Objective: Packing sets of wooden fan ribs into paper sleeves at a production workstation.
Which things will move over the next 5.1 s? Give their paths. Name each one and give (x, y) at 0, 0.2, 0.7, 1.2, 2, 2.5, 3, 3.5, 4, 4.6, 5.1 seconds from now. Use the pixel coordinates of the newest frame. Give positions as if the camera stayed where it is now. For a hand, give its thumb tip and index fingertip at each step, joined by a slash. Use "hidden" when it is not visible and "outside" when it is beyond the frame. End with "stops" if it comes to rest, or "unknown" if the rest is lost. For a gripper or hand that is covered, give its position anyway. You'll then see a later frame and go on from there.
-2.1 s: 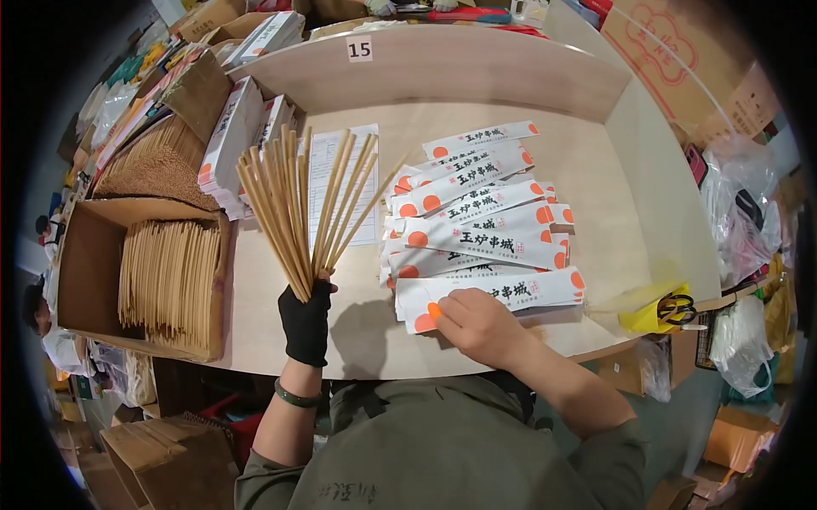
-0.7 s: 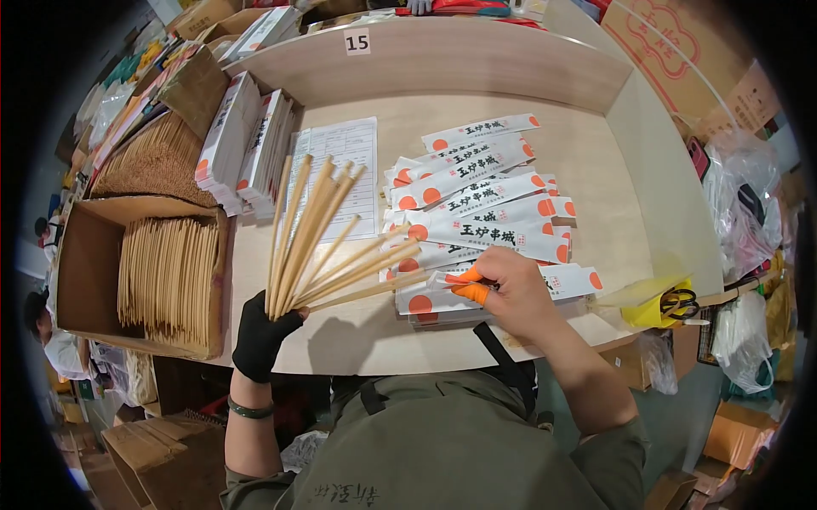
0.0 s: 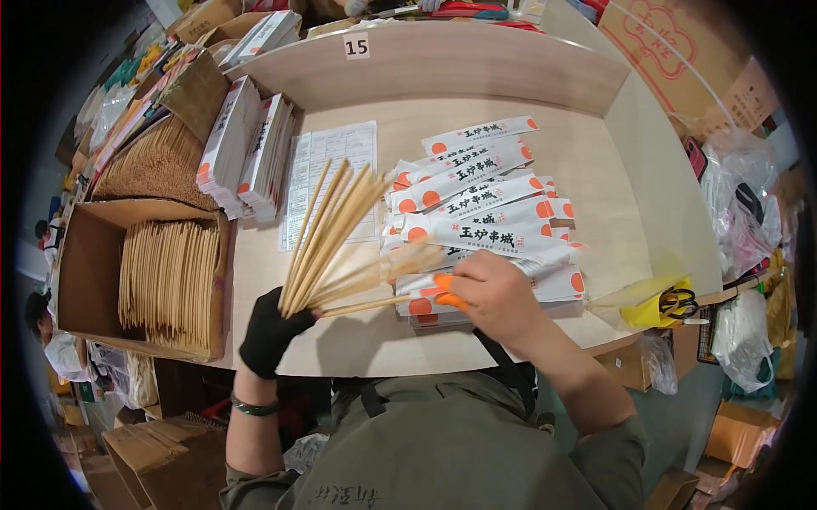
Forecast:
first bunch of wooden sticks: (329, 245) (338, 184) (323, 215) (325, 257) (304, 218) (288, 236) (300, 249) (307, 209) (298, 240) (279, 229) (283, 227)
white printed paper sleeve: (498, 273) (482, 265) (488, 236) (488, 236) hidden hidden hidden hidden hidden hidden hidden
white printed paper sleeve: hidden hidden (496, 288) (512, 278) (483, 254) (483, 254) (483, 254) hidden hidden hidden hidden
white printed paper sleeve: hidden hidden hidden hidden (500, 292) (509, 281) (514, 279) (477, 242) (477, 242) (477, 242) hidden
white printed paper sleeve: hidden hidden hidden hidden hidden hidden hidden (495, 292) (511, 277) (481, 274) (481, 226)
left hand: (317, 311)/(315, 299) (359, 265)/(371, 266) (330, 277)/(332, 280) (311, 319)/(308, 316) (328, 284)/(333, 284) (306, 306)/(304, 306) (298, 317)/(295, 317) (328, 270)/(332, 273) (311, 306)/(313, 305) (345, 282)/(360, 276) (315, 260)/(331, 263)
right hand: (443, 302)/(449, 290) (416, 309)/(412, 295) (449, 322)/(449, 311) (458, 292)/(472, 288) (453, 321)/(448, 311) (452, 297)/(455, 290) (457, 295)/(468, 288) (447, 312)/(448, 300) (457, 293)/(472, 289) (401, 302)/(404, 290) (438, 282)/(441, 255)

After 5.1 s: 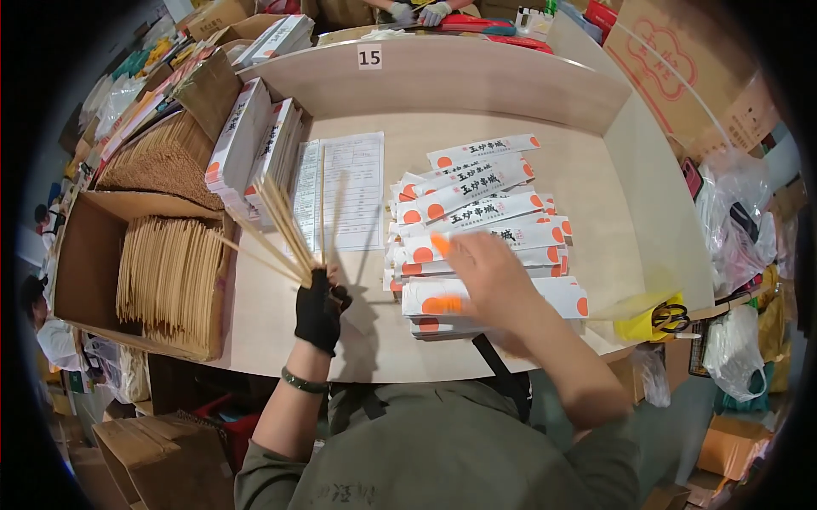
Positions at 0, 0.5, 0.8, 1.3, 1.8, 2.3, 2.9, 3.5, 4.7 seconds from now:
first bunch of wooden sticks: (288, 229) (324, 244) (298, 246) (277, 265) (313, 186) (391, 221) (385, 223) (389, 221) (366, 231)
stack of empty paper sleeves: (495, 306) (495, 306) (495, 306) (495, 306) (495, 306) (495, 306) (495, 306) (495, 306) (495, 289)
white printed paper sleeve: hidden (501, 305) (515, 297) (499, 257) (492, 259) (483, 245) stops
left hand: (320, 265)/(335, 268) (341, 301)/(352, 303) (320, 305)/(323, 309) (305, 316)/(305, 316) (375, 259)/(387, 265) (402, 277)/(399, 292) (399, 279)/(397, 292) (398, 276)/(401, 285) (396, 299)/(398, 300)
right hand: (441, 291)/(446, 266) (457, 321)/(460, 313) (459, 305)/(470, 301) (470, 293)/(476, 287) (426, 278)/(421, 253) (498, 249)/(506, 223) (504, 303)/(498, 275) (502, 300)/(491, 272) (500, 310)/(488, 297)

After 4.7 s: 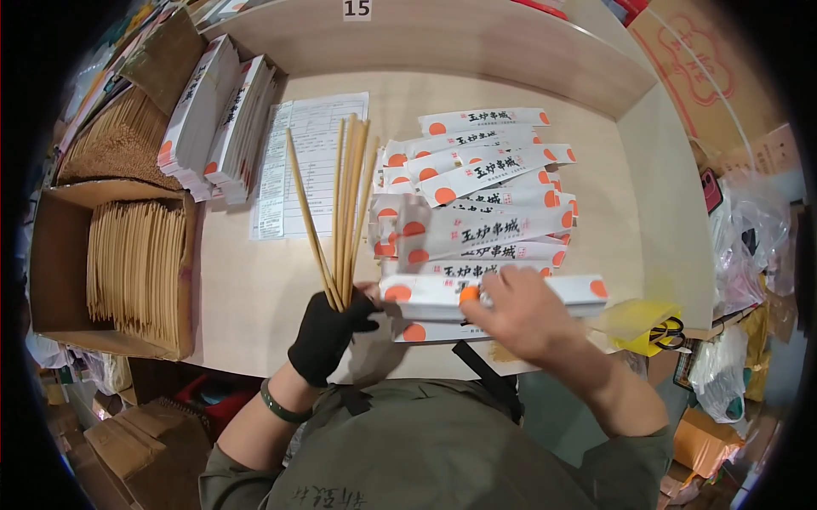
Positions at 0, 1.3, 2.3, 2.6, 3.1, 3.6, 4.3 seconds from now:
first bunch of wooden sticks: (342, 214) (358, 270) (399, 270) (393, 265) (307, 276) (311, 250) (297, 236)
stack of empty paper sleeves: (492, 296) (483, 329) (474, 334) (477, 331) (479, 329) (485, 335) (480, 346)
left hand: (376, 297)/(378, 293) (394, 358)/(385, 319) (394, 359)/(386, 312) (394, 355)/(387, 313) (361, 347)/(371, 358) (330, 297)/(329, 310) (305, 298)/(314, 304)
right hand: (493, 314)/(481, 301) (485, 351)/(463, 314) (489, 303)/(485, 287) (498, 302)/(491, 297) (490, 354)/(491, 334) (429, 356)/(401, 304) (434, 354)/(425, 338)

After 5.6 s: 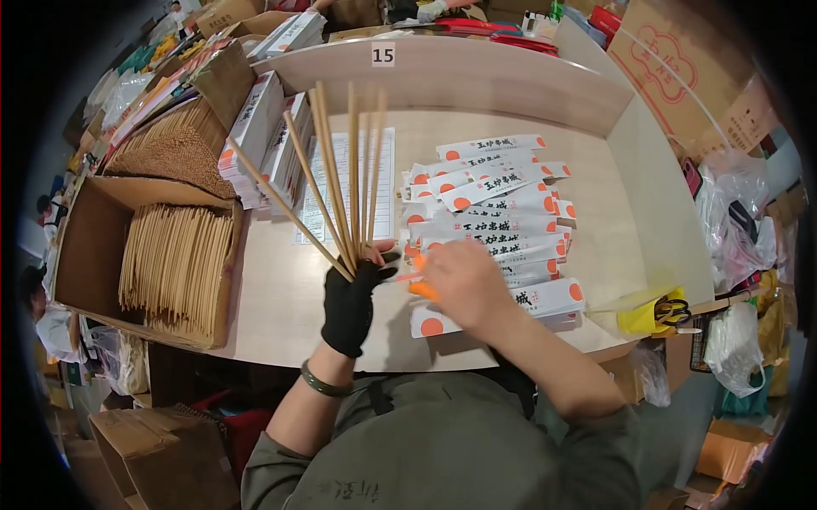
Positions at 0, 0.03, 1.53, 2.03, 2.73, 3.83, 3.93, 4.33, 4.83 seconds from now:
first bunch of wooden sticks: (340, 185) (343, 191) (350, 292) (350, 228) (323, 271) (380, 241) (380, 247) (371, 286) (362, 290)
white printed paper sleeve: hidden hidden (495, 300) (493, 252) (493, 252) hidden hidden hidden hidden
white printed paper sleeve: hidden hidden hidden (505, 312) (519, 305) (505, 263) stops
white printed paper sleeve: hidden hidden hidden hidden hidden (505, 315) (507, 312) (521, 295) (522, 300)
left hand: (364, 266)/(376, 264) (362, 266)/(371, 267) (322, 331)/(322, 323) (349, 284)/(356, 288) (317, 333)/(310, 334) (349, 287)/(357, 295) (345, 297)/(350, 307) (332, 328)/(326, 333) (320, 331)/(310, 332)
right hand: (421, 311)/(419, 289) (432, 302)/(432, 280) (451, 319)/(459, 307) (458, 342)/(453, 329) (466, 312)/(480, 308) (458, 340)/(458, 327) (460, 331)/(464, 322) (471, 303)/(487, 301) (477, 319)/(482, 309)

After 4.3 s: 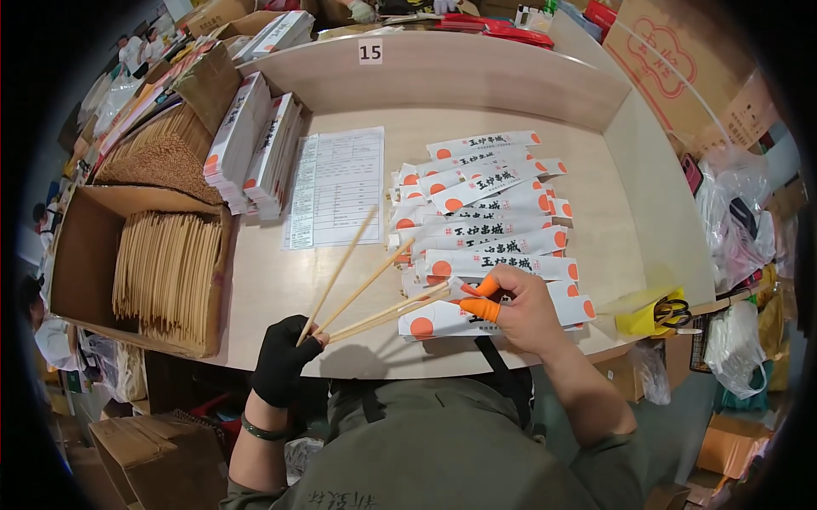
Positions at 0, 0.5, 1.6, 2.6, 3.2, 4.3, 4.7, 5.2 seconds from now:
first bunch of wooden sticks: (361, 291) (353, 295) (379, 290) hidden hidden hidden hidden hidden
second bunch of wooden sticks: hidden hidden hidden hidden (197, 284) (344, 257) (313, 258) (320, 265)
pile of filled paper sleeves: (483, 214) (483, 214) (483, 214) (471, 208) (476, 137) (488, 145) stops
white printed paper sleeve: (517, 300) (518, 305) (484, 281) hidden hidden hidden hidden hidden
left hand: (322, 335)/(316, 340) (311, 338)/(301, 339) (327, 334)/(332, 331) (345, 242)/(339, 213) (212, 295)/(192, 285) (383, 331)/(381, 313) (355, 325)/(357, 307) (345, 330)/(342, 327)
right hand: (464, 309)/(481, 306) (471, 325)/(476, 314) (458, 318)/(469, 312) (499, 256)/(473, 216) (464, 205)/(448, 169) (337, 297)/(364, 240) (454, 348)/(451, 330) (450, 332)/(456, 324)

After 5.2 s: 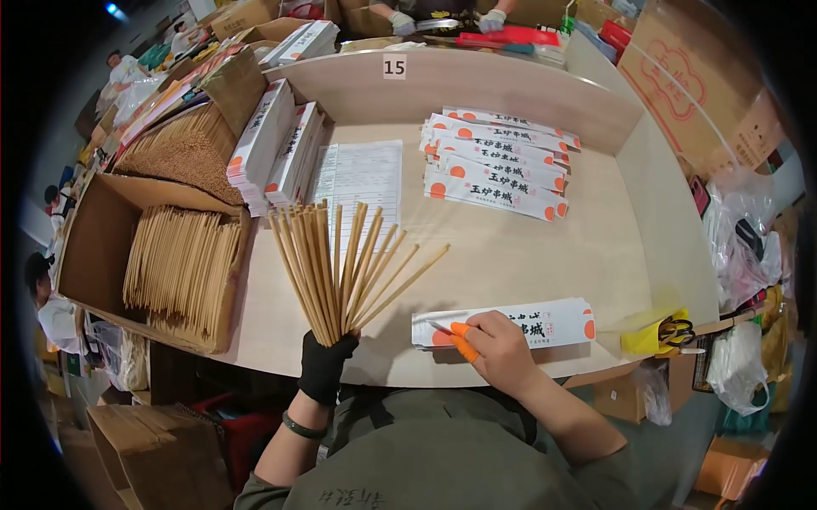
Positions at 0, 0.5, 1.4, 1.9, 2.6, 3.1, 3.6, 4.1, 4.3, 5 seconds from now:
second bunch of wooden sticks: (334, 272) (311, 285) (340, 247) (327, 274) (324, 201) (329, 249) (338, 282) (335, 230) (332, 245) (362, 268)
white printed paper sleeve: (508, 323) (523, 314) (511, 261) stops
white printed paper sleeve: hidden hidden (513, 325) (531, 314) (518, 318) (496, 261) stops
white printed paper sleeve: hidden hidden hidden hidden hidden (510, 323) (514, 316) (495, 276) stops
left hand: (356, 336)/(353, 333) (325, 355)/(325, 354) (352, 315)/(353, 311) (324, 339)/(319, 332) (372, 277)/(373, 277) (344, 313)/(339, 312) (326, 346)/(323, 334) (354, 300)/(355, 299) (348, 311)/(348, 309) (345, 340)/(336, 331)
right hand: (459, 341)/(465, 334) (470, 324)/(481, 322) (464, 350)/(466, 344) (467, 321)/(480, 322) (421, 320)/(425, 309) (455, 348)/(458, 339) (464, 329)/(475, 323) (457, 351)/(458, 342) (457, 352)/(460, 345) (453, 317)/(466, 310)

